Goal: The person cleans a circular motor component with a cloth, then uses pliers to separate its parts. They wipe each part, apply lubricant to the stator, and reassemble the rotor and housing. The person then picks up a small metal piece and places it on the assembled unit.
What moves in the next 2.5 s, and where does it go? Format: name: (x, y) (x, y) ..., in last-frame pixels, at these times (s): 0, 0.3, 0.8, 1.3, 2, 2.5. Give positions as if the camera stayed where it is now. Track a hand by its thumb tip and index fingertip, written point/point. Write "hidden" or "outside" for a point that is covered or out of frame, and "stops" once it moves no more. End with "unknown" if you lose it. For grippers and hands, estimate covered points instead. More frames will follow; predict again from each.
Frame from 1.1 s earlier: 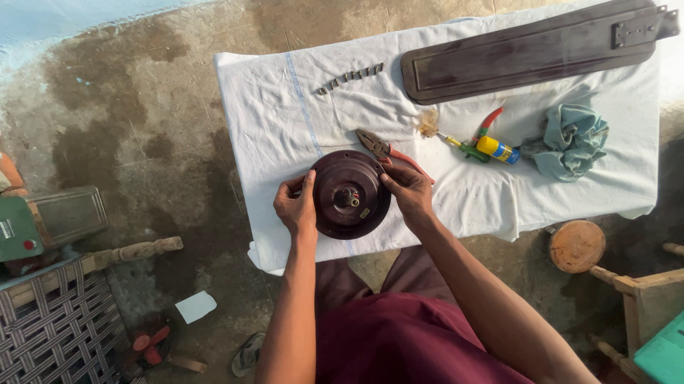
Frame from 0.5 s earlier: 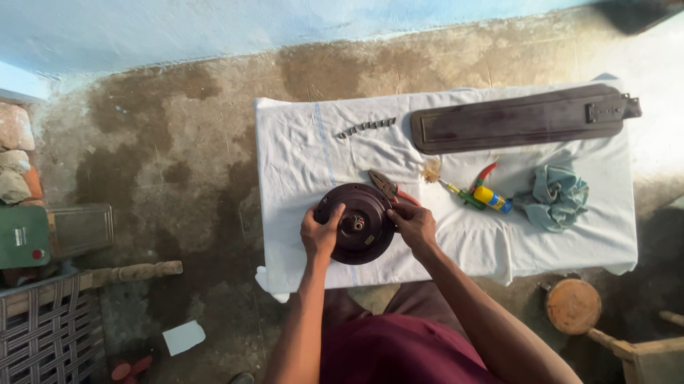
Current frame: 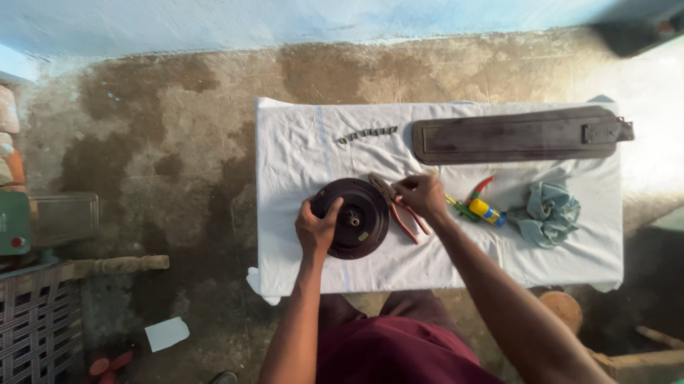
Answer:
small metal screw: (341, 141) (341, 141) (343, 138) (355, 161) (360, 185) (365, 184)
left hand: (343, 201)/(323, 198) (345, 210)/(315, 198) (346, 225)/(313, 206) (340, 218)/(305, 202) (345, 218)/(309, 204) (346, 218)/(310, 205)
right hand: (397, 186)/(400, 186) (383, 135)/(382, 126) (340, 137)/(339, 132) (359, 160)/(358, 159) (363, 184)/(361, 184) (372, 181)/(373, 181)

